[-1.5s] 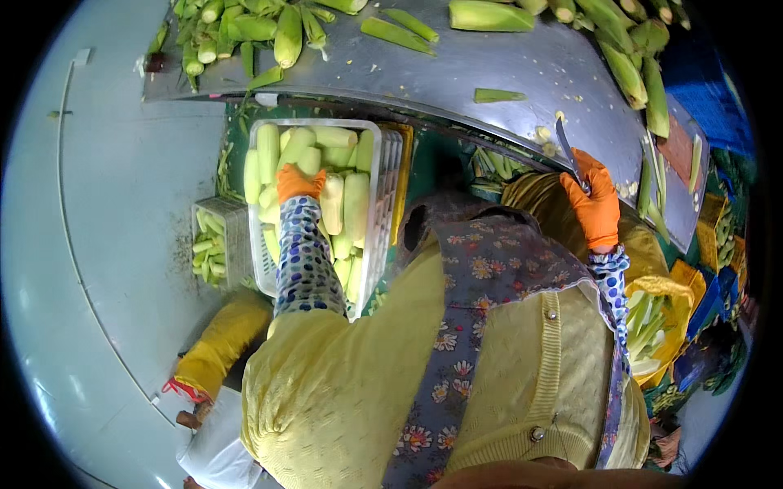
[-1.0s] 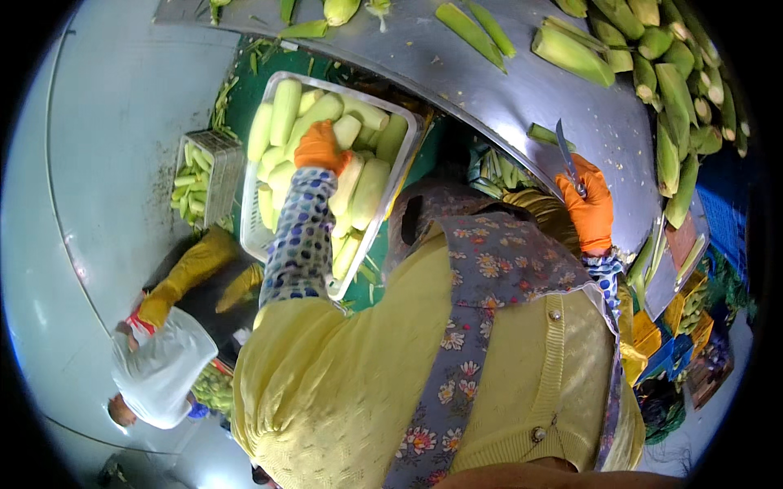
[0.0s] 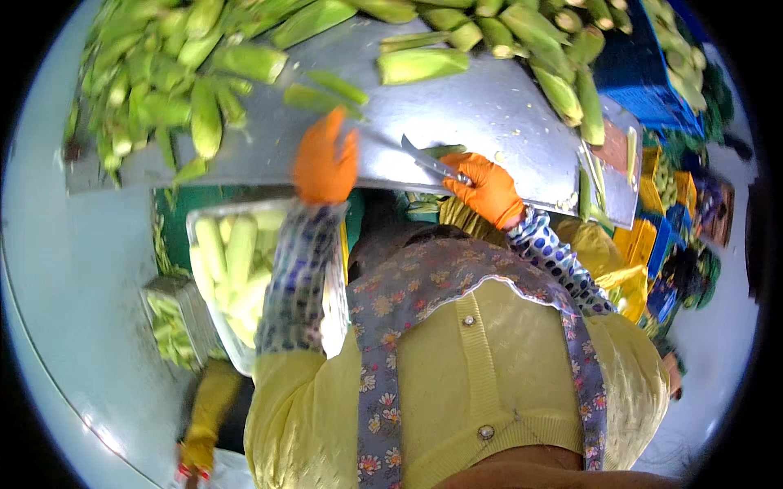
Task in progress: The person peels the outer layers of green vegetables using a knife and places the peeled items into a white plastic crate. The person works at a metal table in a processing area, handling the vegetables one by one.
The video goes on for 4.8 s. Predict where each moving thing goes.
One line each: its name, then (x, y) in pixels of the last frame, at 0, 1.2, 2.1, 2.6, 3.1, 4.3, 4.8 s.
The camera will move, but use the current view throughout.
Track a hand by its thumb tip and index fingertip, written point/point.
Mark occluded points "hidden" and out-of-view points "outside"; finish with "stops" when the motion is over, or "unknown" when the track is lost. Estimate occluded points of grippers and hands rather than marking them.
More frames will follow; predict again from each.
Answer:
curved knife: (436, 164) (548, 171) (593, 212) (592, 229) (588, 233) (603, 218) (592, 210)
ear of corn: (423, 65) (543, 170) (561, 204) (556, 204) (551, 206) (539, 198) (530, 188)
left hand: (349, 145)/(337, 124) (554, 148)/(558, 163) (581, 224)/(585, 211) (575, 233)/(587, 215) (581, 221)/(586, 206) (572, 225)/(595, 204) (571, 215)/(589, 188)
right hand: (450, 182)/(449, 166) (545, 196)/(561, 179) (580, 212)/(583, 206) (584, 221)/(584, 219) (586, 218)/(582, 215) (581, 220)/(584, 211) (574, 209)/(576, 210)

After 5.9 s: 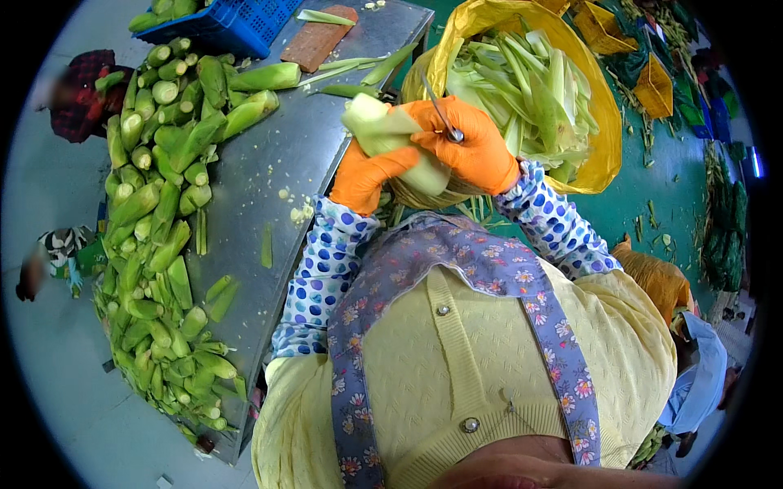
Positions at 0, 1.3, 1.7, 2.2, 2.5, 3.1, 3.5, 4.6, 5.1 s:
curved knife: (440, 110) (332, 141) (320, 214) (269, 272) (254, 298) (256, 315) (259, 292) (256, 260) hidden
peeled pale corn ear: hidden (263, 367) (263, 367) (263, 367) (263, 367) (279, 364) hidden hidden hidden
ear of corn: (395, 144) (365, 380) (303, 358) (303, 358) (303, 358) (303, 358) hidden hidden hidden
ear of corn: hidden hidden hidden hidden hidden (168, 293) (168, 293) (280, 226) (374, 242)
peeled pale corn ear: hidden hidden hidden (308, 406) (328, 432) (313, 442) (313, 442) hidden hidden
left hand: (410, 156)/(397, 113) (370, 395)/(357, 419) (319, 404)/(302, 420) (322, 412)/(307, 418) (342, 431)/(332, 439) (303, 380)/(280, 383) (220, 359)/(203, 362) (248, 237)/(268, 213) (336, 250)/(406, 239)
right hand: (417, 138)/(412, 119) (361, 151)/(335, 137) (347, 226)/(315, 208) (296, 280)/(267, 269) (274, 302)/(252, 297) (273, 320)/(260, 311) (278, 292)/(256, 281) (295, 286)/(273, 226) (530, 200)/(568, 144)

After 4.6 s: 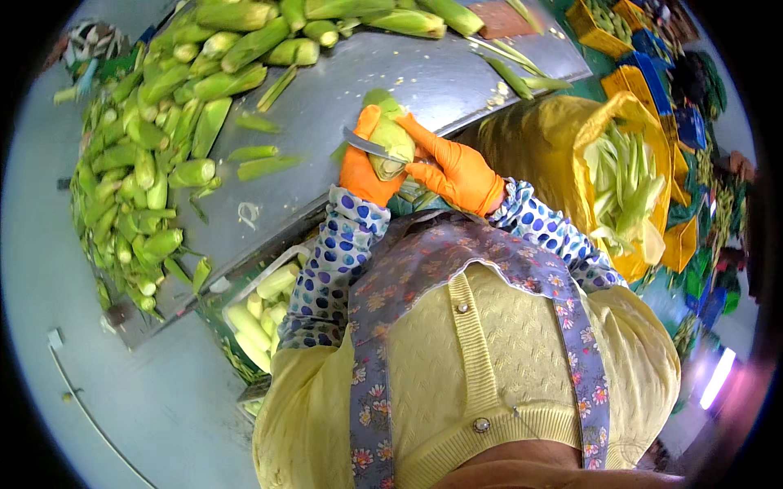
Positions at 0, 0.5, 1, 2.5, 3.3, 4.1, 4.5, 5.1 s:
curved knife: (377, 149) hidden hidden hidden (612, 137) (610, 139) (621, 139) (610, 117)
ear of corn: (388, 138) (476, 150) (543, 151) (556, 130) (566, 136) (562, 127) (570, 150) (507, 64)
left hand: (385, 123)/(398, 115) (483, 123)/(509, 141) (574, 153)/(571, 135) (592, 145)/(581, 121) (604, 148)/(592, 135) (597, 163)/(594, 108) (579, 171)/(615, 119) (507, 32)/(514, 34)
right hand: (410, 175)/(403, 123) (582, 118)/(599, 89) (626, 159)/(629, 142) (610, 145)/(603, 145) (596, 154)/(598, 138) (598, 145)/(598, 133) (606, 145)/(598, 136) (665, 170)/(658, 163)

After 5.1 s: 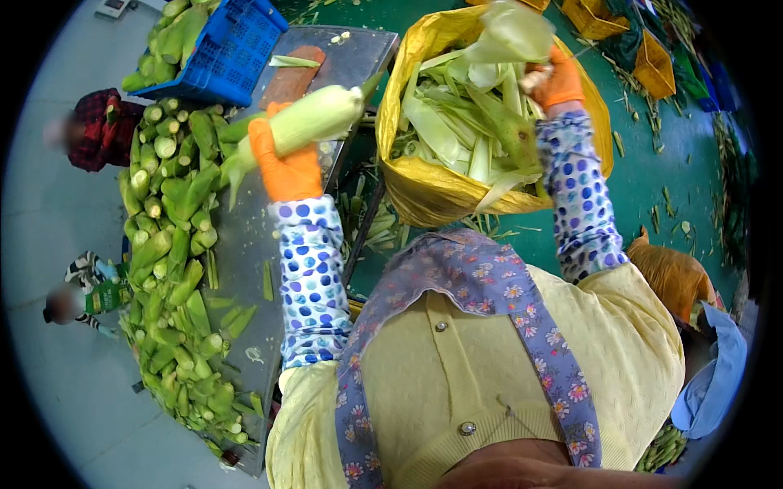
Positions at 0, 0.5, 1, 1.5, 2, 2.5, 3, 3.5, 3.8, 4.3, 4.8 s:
curved knife: (395, 85) (355, 92) (376, 93) (396, 95) (394, 126) (392, 151) (391, 170) (461, 87) (429, 113) (384, 277) (354, 306)
ear of corn: (303, 123) (382, 131) (408, 158) (408, 154) (389, 135) (385, 176) (398, 173) (390, 167) (396, 176) (332, 421) (331, 425)
left hand: (258, 127)/(277, 105) (411, 106)/(394, 79) (439, 145)/(412, 129) (431, 127)/(407, 99) (407, 123)/(390, 102) (401, 193)/(381, 144) (423, 190)/(402, 157) (412, 190)/(389, 145) (418, 198)/(383, 155) (340, 416)/(322, 431) (347, 424)/(328, 435)
right hand: (541, 35)/(528, 35) (376, 114)/(356, 75) (431, 12)/(420, 13) (411, 125)/(393, 98) (432, 77)/(427, 81) (415, 153)/(406, 142) (431, 184)/(417, 160) (468, 121)/(459, 102) (414, 154)/(394, 132) (409, 261)/(378, 254) (376, 295)/(345, 289)

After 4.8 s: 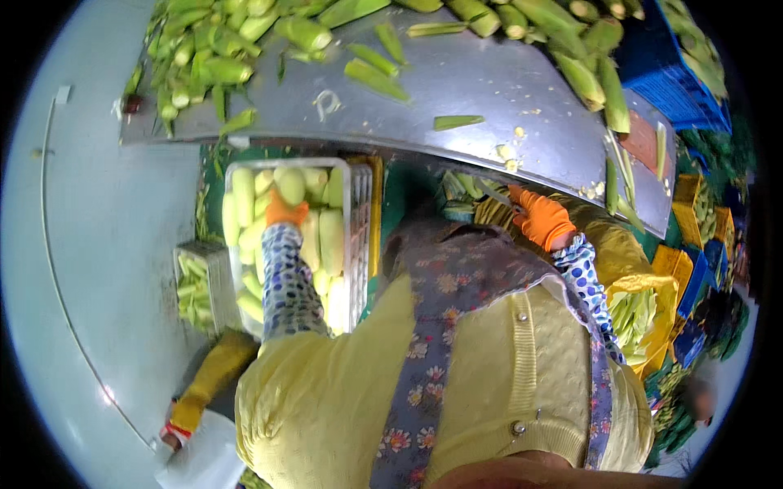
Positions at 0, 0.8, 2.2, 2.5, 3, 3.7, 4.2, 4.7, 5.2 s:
curved knife: (499, 197) (463, 159) (423, 150) (432, 144) (434, 141) (443, 112) (531, 172) hidden hidden
ear of corn: (290, 186) (313, 188) (303, 180) (307, 186) stops
ear of corn: (303, 33) (303, 33) hidden hidden (292, 23) (444, 66) (540, 179) (568, 194) (580, 210)
left hand: (308, 205)/(278, 189) (317, 185)/(300, 184) (284, 166)/(258, 165) (253, 169)/(251, 170) (301, 42)/(293, 44) (426, 43)/(455, 55) (544, 164)/(550, 168) (567, 160)/(578, 205) (580, 198)/(587, 204)
right hand: (521, 218)/(514, 188) (483, 178)/(475, 154) (446, 166)/(439, 151) (452, 168)/(446, 153) (457, 164)/(455, 143) (463, 145)/(482, 104) (527, 209)/(549, 186) (617, 281)/(633, 284) (569, 254)/(593, 233)

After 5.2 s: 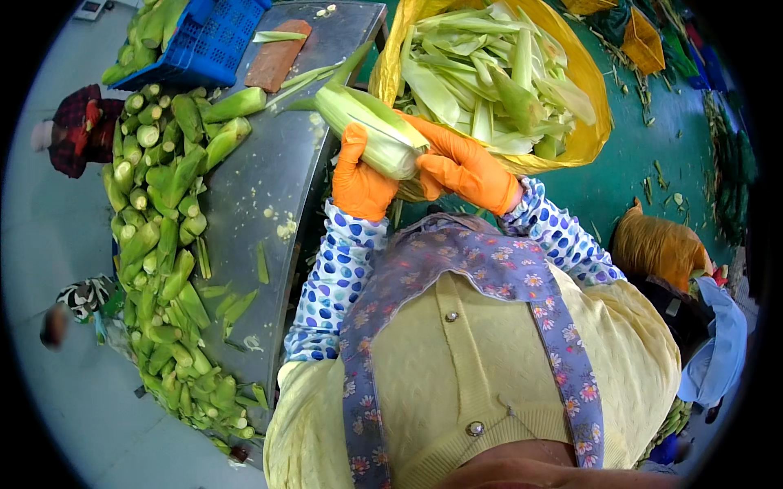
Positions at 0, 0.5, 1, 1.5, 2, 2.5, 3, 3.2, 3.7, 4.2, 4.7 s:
curved knife: hidden hidden (458, 97) (461, 87) (497, 1) (372, 135) (397, 190) (395, 215) (393, 169) (388, 176) (358, 179)
ear of corn: (371, 131) (372, 126) (388, 129) (410, 142) (356, 148) (308, 225) (387, 385) (394, 391) hidden hidden hidden
green unhusked corn ear: (193, 306) (193, 306) (193, 306) (193, 306) (193, 306) (193, 306) (193, 306) (193, 306) (193, 306) (220, 230) (224, 212)
left hand: (354, 130)/(370, 108) (356, 130)/(371, 102) (424, 163)/(400, 89) (431, 164)/(408, 116) (386, 145)/(359, 113) (344, 218)/(305, 213) (391, 372)/(392, 386) (402, 380)/(400, 396) (225, 249)/(205, 254) (225, 242)/(204, 232) (253, 231)/(229, 216)
right hand: (422, 165)/(400, 115) (435, 142)/(415, 108) (442, 125)/(430, 109) (433, 115)/(433, 116) (501, 20)/(525, 7) (395, 146)/(383, 121) (419, 195)/(405, 181) (415, 220)/(401, 202) (431, 198)/(410, 166) (418, 202)/(402, 172) (390, 195)/(373, 169)

